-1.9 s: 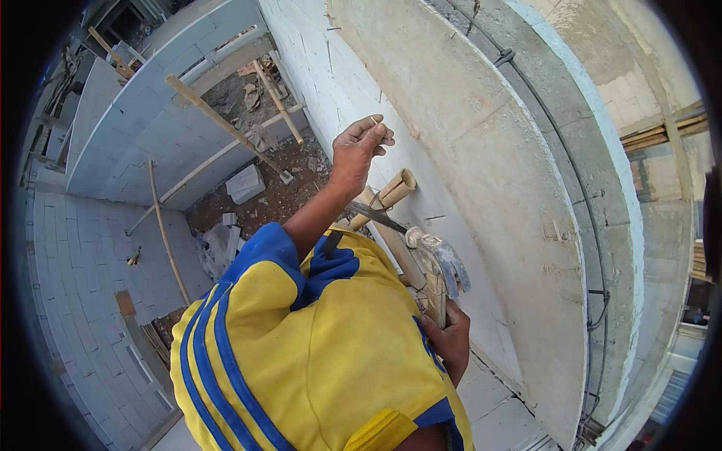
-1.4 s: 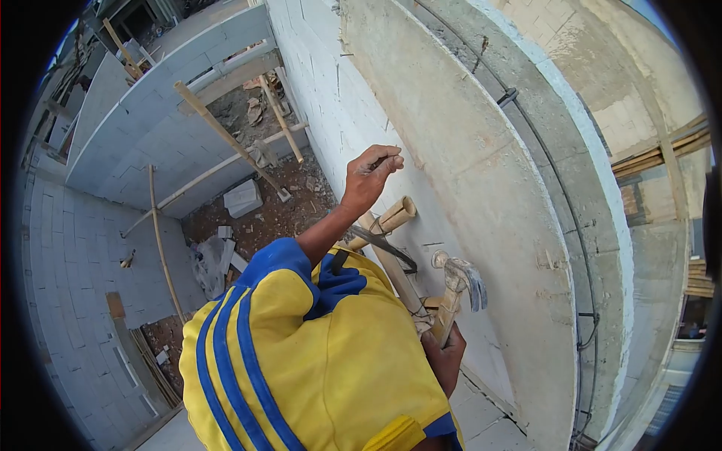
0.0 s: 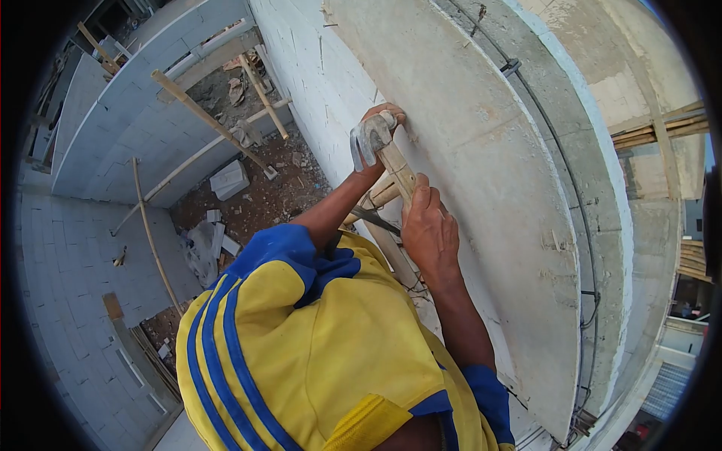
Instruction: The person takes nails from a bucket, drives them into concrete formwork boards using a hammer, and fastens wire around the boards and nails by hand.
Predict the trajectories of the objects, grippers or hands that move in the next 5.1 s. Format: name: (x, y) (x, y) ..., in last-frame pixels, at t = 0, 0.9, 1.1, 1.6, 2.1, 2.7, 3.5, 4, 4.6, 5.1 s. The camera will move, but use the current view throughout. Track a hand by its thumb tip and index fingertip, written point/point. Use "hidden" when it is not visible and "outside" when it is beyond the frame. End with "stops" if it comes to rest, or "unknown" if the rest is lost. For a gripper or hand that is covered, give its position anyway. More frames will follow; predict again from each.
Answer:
claw hammer with wooden handle: (387, 156) (368, 186) (378, 160) (388, 214) (353, 195) (376, 160) (370, 182) (367, 175) (386, 152) (358, 176)
left hand: (401, 116)/(401, 115) (405, 117)/(402, 106) (409, 123)/(400, 103) (392, 116)/(413, 66) (401, 119)/(410, 66) (400, 114)/(406, 67) (398, 120)/(389, 52) (391, 106)/(390, 50) (385, 98)/(391, 57) (384, 96)/(394, 55)
right hand: (410, 208)/(424, 173) (409, 204)/(418, 188) (410, 205)/(418, 185) (399, 247)/(413, 226) (383, 224)/(399, 200) (383, 199)/(407, 190) (390, 205)/(414, 192) (379, 206)/(407, 201) (393, 189)/(417, 187) (374, 212)/(396, 207)

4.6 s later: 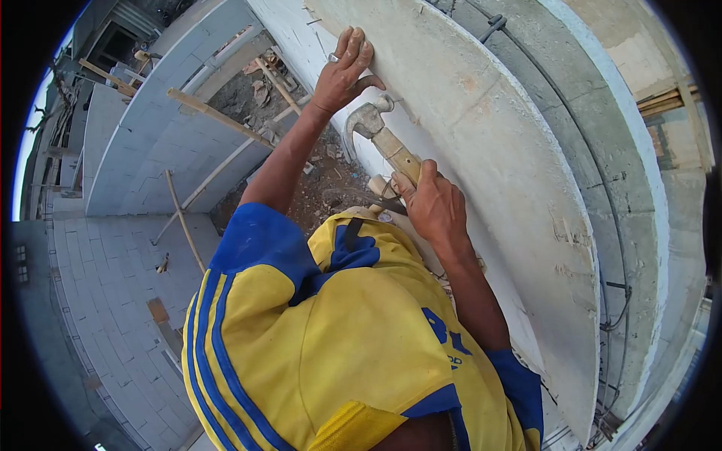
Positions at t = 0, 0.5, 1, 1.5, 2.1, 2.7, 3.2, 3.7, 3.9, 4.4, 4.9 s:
claw hammer with wooden handle: (385, 141) (359, 169) (323, 205) (380, 143) (387, 150) (401, 245) (439, 303) (363, 364) (344, 350) (350, 336) (385, 346)
left hand: (382, 84)/(374, 41) (382, 81)/(376, 39) (380, 81)/(375, 39) (380, 79)/(376, 38) (379, 79)/(370, 39) (381, 86)/(353, 48) (444, 267)/(440, 263) (433, 294)/(435, 290) (431, 289)/(435, 284) (446, 296)/(447, 295) (448, 333)/(451, 338)
right hand: (395, 178)/(423, 173) (379, 204)/(402, 197) (361, 217)/(386, 199) (391, 179)/(412, 175) (393, 187)/(414, 178) (419, 273)/(435, 258) (417, 320)/(415, 321) (365, 353)/(358, 353) (348, 340)/(339, 340) (348, 325)/(340, 328) (376, 336)/(369, 338)

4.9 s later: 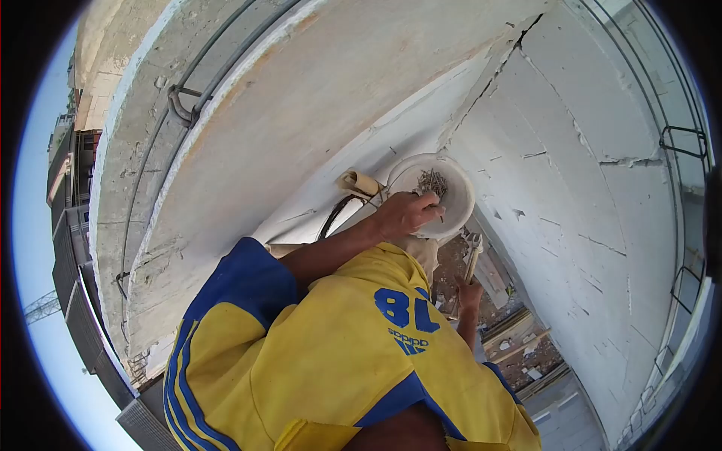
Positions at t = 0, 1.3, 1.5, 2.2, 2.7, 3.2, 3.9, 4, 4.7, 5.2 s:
claw hammer with wooden handle: (473, 262) (470, 184) (466, 201) (510, 199) (517, 223) (487, 216) (345, 244) (335, 260) (313, 284) (310, 280)
steel nail: (440, 215) (281, 234) (262, 245) (438, 141) (450, 102) (364, 191) (229, 267) (233, 264) (232, 256) (234, 255)
left hand: (427, 213)/(434, 208) (279, 240)/(275, 233) (272, 246)/(262, 244) (419, 152)/(437, 131) (448, 111)/(456, 95) (364, 212)/(365, 196) (245, 267)/(228, 269) (247, 267)/(232, 268) (247, 253)/(236, 256) (247, 252)/(239, 254)
right hand: (457, 273)/(459, 280) (442, 221)/(451, 199) (433, 225)/(443, 200) (478, 212)/(483, 213) (487, 229)/(487, 231) (455, 224)/(455, 227) (349, 252)/(338, 237) (344, 263)/(328, 251) (339, 279)/(315, 260) (336, 279)/(316, 258)

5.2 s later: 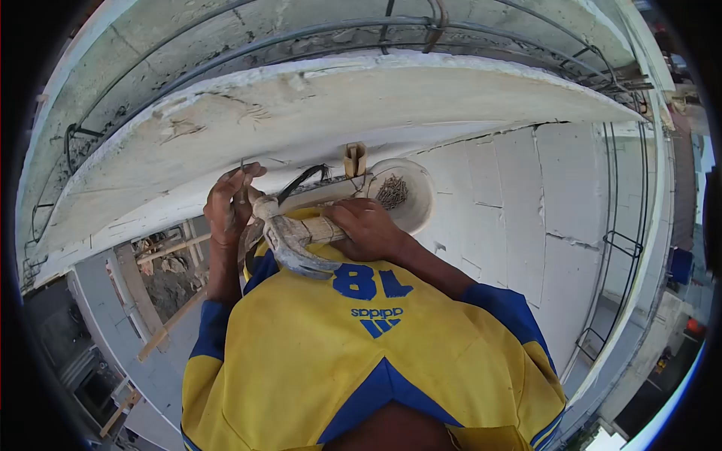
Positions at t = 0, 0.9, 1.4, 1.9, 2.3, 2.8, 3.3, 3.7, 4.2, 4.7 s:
claw hammer with wooden handle: (307, 231) (294, 246) (295, 226) (302, 269) (303, 274) (299, 208) (311, 246) (300, 252) (282, 204) (297, 229)
left hand: (247, 173)/(243, 169) (252, 183)/(248, 169) (252, 175)/(244, 166) (256, 176)/(244, 158) (251, 172)/(241, 158) (167, 171)/(98, 123) (158, 163)/(112, 130) (159, 157)/(116, 125) (157, 158)/(113, 133) (160, 159)/(112, 131)
right hand: (333, 239)/(327, 210) (328, 241)/(305, 218) (321, 220)/(300, 198) (322, 233)/(304, 216) (324, 236)/(300, 224) (326, 210)/(308, 187) (336, 225)/(322, 211) (324, 230)/(305, 215) (313, 207)/(302, 190) (308, 205)/(298, 192)

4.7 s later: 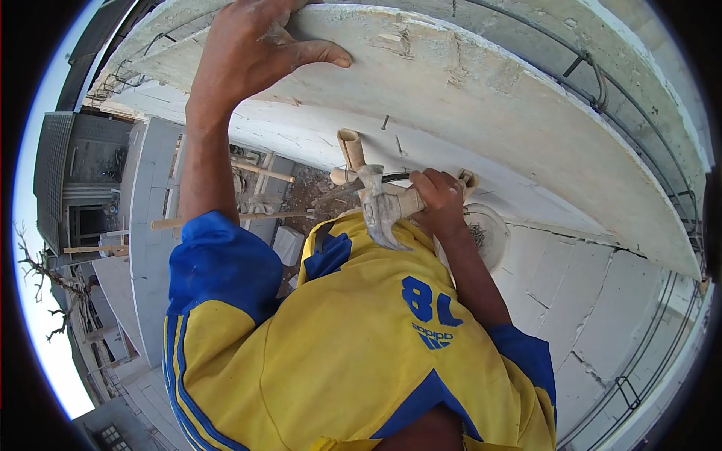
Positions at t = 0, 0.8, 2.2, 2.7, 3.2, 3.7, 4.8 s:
claw hammer with wooden handle: (393, 206) (487, 262) (464, 234) stops
left hand: (352, 57)/(327, 8) (316, 45)/outside (393, 171)/(387, 169) (392, 167)/(387, 165) (387, 173)/(389, 164) (384, 174)/(386, 169) (386, 177)/(383, 170)
right hand: (412, 194)/(414, 176) (473, 288)/(483, 272) (460, 247)/(467, 237) (422, 185)/(420, 171) (403, 178)/(400, 173) (390, 173)/(393, 175) (479, 209)/(480, 201)

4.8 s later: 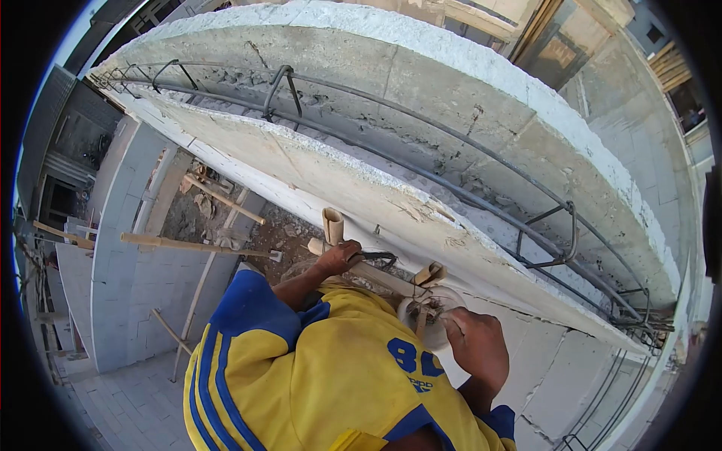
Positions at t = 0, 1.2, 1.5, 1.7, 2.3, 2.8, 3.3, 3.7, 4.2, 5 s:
thin strand of tie wire: (417, 297) (478, 338) (420, 301) (353, 252) (328, 194) (329, 192) (331, 195) (366, 152) (380, 123) (336, 166)
left hand: (362, 257)/(360, 249) (409, 381)/(451, 335) (344, 279)/(357, 267) (292, 227)/(302, 217) (266, 181)/(274, 169) (275, 175)/(278, 168) (269, 170)/(271, 165) (399, 37)/(429, 36) outside (474, 41)/(463, 31)
right hand: (447, 319)/(448, 311) (474, 371)/(476, 358) (491, 347)/(488, 328) (413, 305)/(408, 290) (366, 233)/(370, 228) (356, 229)/(357, 242) (362, 226)/(351, 242) (374, 249)/(367, 254) (405, 306)/(402, 303) (438, 329)/(439, 329)

